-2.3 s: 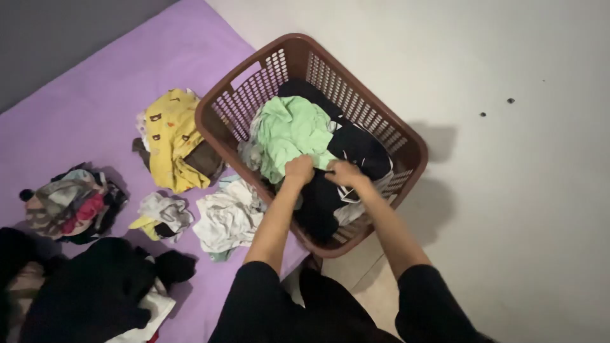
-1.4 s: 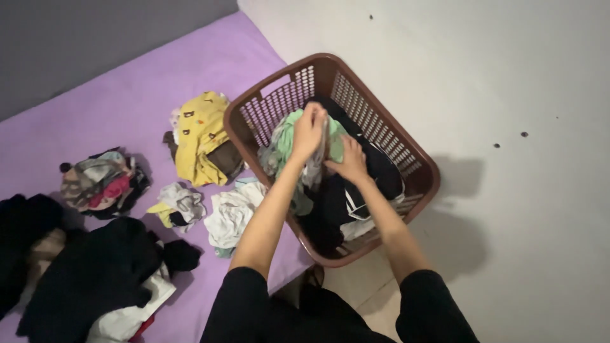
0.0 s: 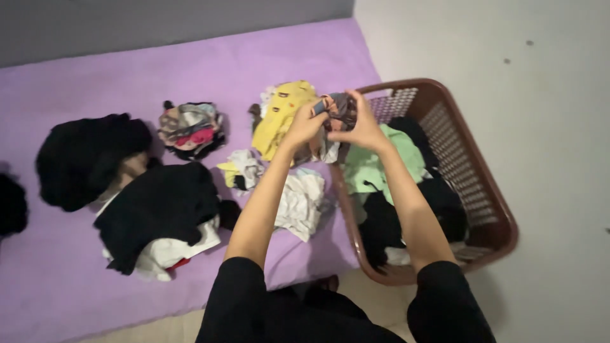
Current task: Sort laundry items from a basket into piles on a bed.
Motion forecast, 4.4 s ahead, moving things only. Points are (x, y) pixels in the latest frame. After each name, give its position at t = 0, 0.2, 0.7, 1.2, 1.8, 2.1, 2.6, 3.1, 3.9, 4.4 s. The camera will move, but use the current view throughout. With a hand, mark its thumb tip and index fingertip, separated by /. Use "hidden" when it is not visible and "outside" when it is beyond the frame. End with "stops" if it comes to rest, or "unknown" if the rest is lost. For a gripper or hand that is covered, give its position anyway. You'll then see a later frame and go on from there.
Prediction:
gray and orange patterned underwear: (331, 119) (292, 121) (200, 119) (186, 118) (190, 120) (191, 116) (188, 121) stops
black shorts with white stripes: (437, 202) (437, 202) (437, 202) (437, 202) (437, 202) (437, 202) (437, 202) (437, 202) (429, 218) (441, 214)
left hand: (327, 115)/(333, 107) (285, 114)/(291, 106) (179, 117)/(175, 108) (193, 130)/(187, 114) (196, 140)/(191, 122) (196, 138)/(191, 120) (207, 118)/(198, 112) (292, 130)/(284, 115) (398, 221)/(401, 208) (419, 197)/(426, 191)
right hand: (330, 134)/(347, 90) (294, 138)/(296, 115) (219, 118)/(215, 108) (201, 131)/(195, 119) (208, 143)/(202, 123) (201, 134)/(198, 119) (214, 119)/(221, 106) (297, 125)/(307, 118) (398, 228)/(408, 215) (415, 230)/(437, 205)

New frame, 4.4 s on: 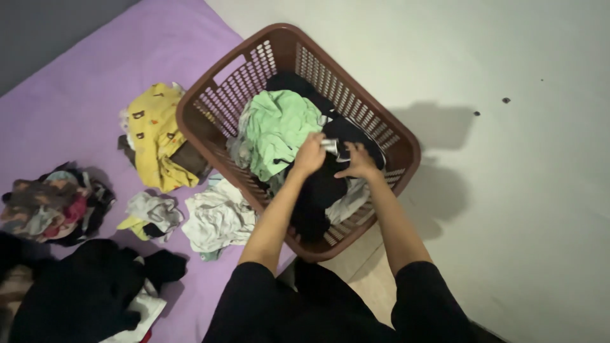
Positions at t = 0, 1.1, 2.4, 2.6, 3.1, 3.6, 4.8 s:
black shorts with white stripes: (348, 152) (289, 133) (173, 115) (102, 159) outside outside outside
left hand: (322, 147)/(325, 138) (278, 90)/(277, 81) (37, 81)/(8, 59) outside outside outside outside
right hand: (337, 178)/(344, 143) (301, 156)/(296, 123) (256, 25)/(243, 16) (171, 52)/(155, 45) outside outside outside

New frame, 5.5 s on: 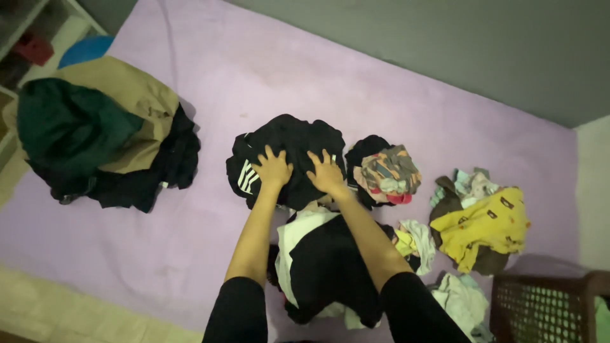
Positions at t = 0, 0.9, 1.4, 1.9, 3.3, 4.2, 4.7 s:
black shorts with white stripes: (289, 160) (274, 131) stops
light green printed T-shirt: (602, 319) (602, 319) (602, 319) (602, 319) outside outside outside
left hand: (294, 165)/(285, 148) outside outside outside outside outside outside
right hand: (308, 173)/(310, 149) outside outside outside outside outside outside

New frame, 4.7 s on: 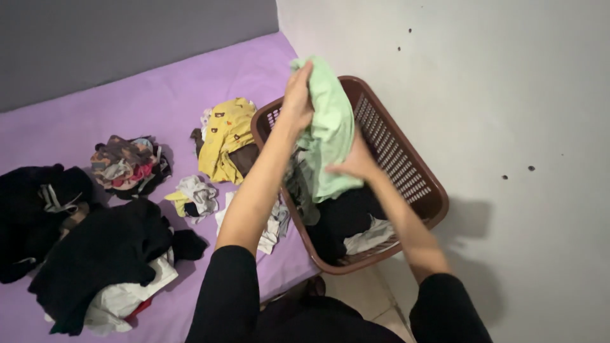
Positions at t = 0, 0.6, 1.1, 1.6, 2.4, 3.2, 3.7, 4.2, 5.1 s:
light green printed T-shirt: (327, 129) (338, 126) (348, 117) (360, 96) (113, 178) (72, 263) (109, 269) (108, 267) (121, 265)
left hand: (312, 64)/(320, 68) (341, 108)/(343, 90) (288, 80)/(295, 65) (295, 49)/(286, 27) (0, 197)/outside (8, 255)/outside (48, 283)/(47, 280) (102, 280)/(77, 260) (104, 279)/(89, 256)
right hand: (322, 169)/(345, 113) (350, 88)/(358, 78) (439, 87)/(431, 73) (448, 42)/(438, 16) (139, 112)/(123, 94) (76, 244)/(53, 216) (98, 264)/(121, 257) (122, 287)/(98, 250) (139, 277)/(121, 252)

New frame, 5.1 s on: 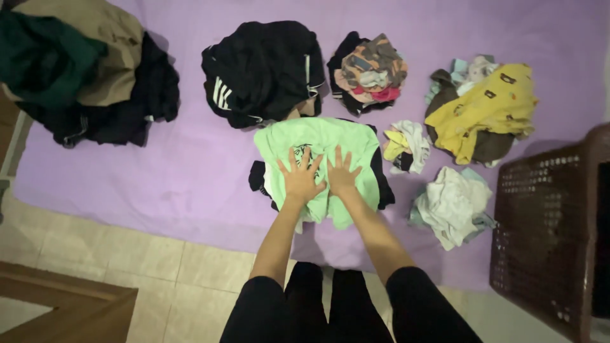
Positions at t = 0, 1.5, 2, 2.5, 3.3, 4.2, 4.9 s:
light green printed T-shirt: (317, 167) (336, 179) stops
gray-green underwear: (576, 259) (576, 259) (576, 259) (562, 219) outside (474, 80) (395, 56)
left hand: (324, 185)/(321, 155) outside outside outside/(604, 213) outside (466, 64)/(460, 47) (409, 76)/(413, 53)
right hand: (329, 190)/(327, 157) outside outside (529, 225)/(525, 217) outside (488, 80)/(489, 72) (401, 89)/(404, 66)

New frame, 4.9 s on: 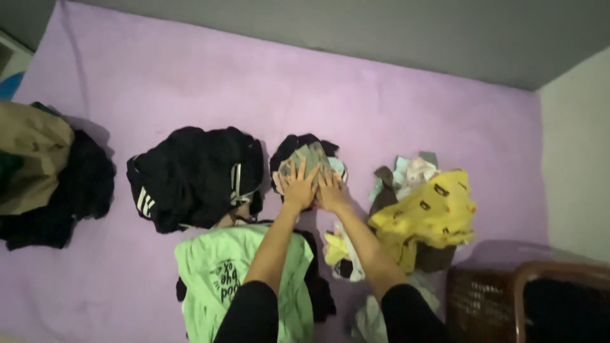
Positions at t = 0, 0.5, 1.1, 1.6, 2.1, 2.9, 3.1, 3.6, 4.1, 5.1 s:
gray-green underwear: (307, 162) (308, 167) (309, 188) stops
taupe underwear: (477, 294) (477, 294) (477, 294) (477, 294) (520, 317) (524, 333) outside (568, 340) (375, 241) (326, 186)
left hand: (317, 184)/(319, 164) (318, 195)/(318, 164) (448, 277)/(454, 244) outside (537, 336)/(529, 314) outside/(546, 339) outside outside (381, 258)/(365, 244) (321, 210)/(319, 189)
right hand: (317, 190)/(319, 169) (320, 192)/(319, 170) (447, 274)/(469, 248) outside (539, 342)/(546, 330) outside/(561, 333) outside outside (417, 277)/(426, 259) (322, 213)/(322, 185)

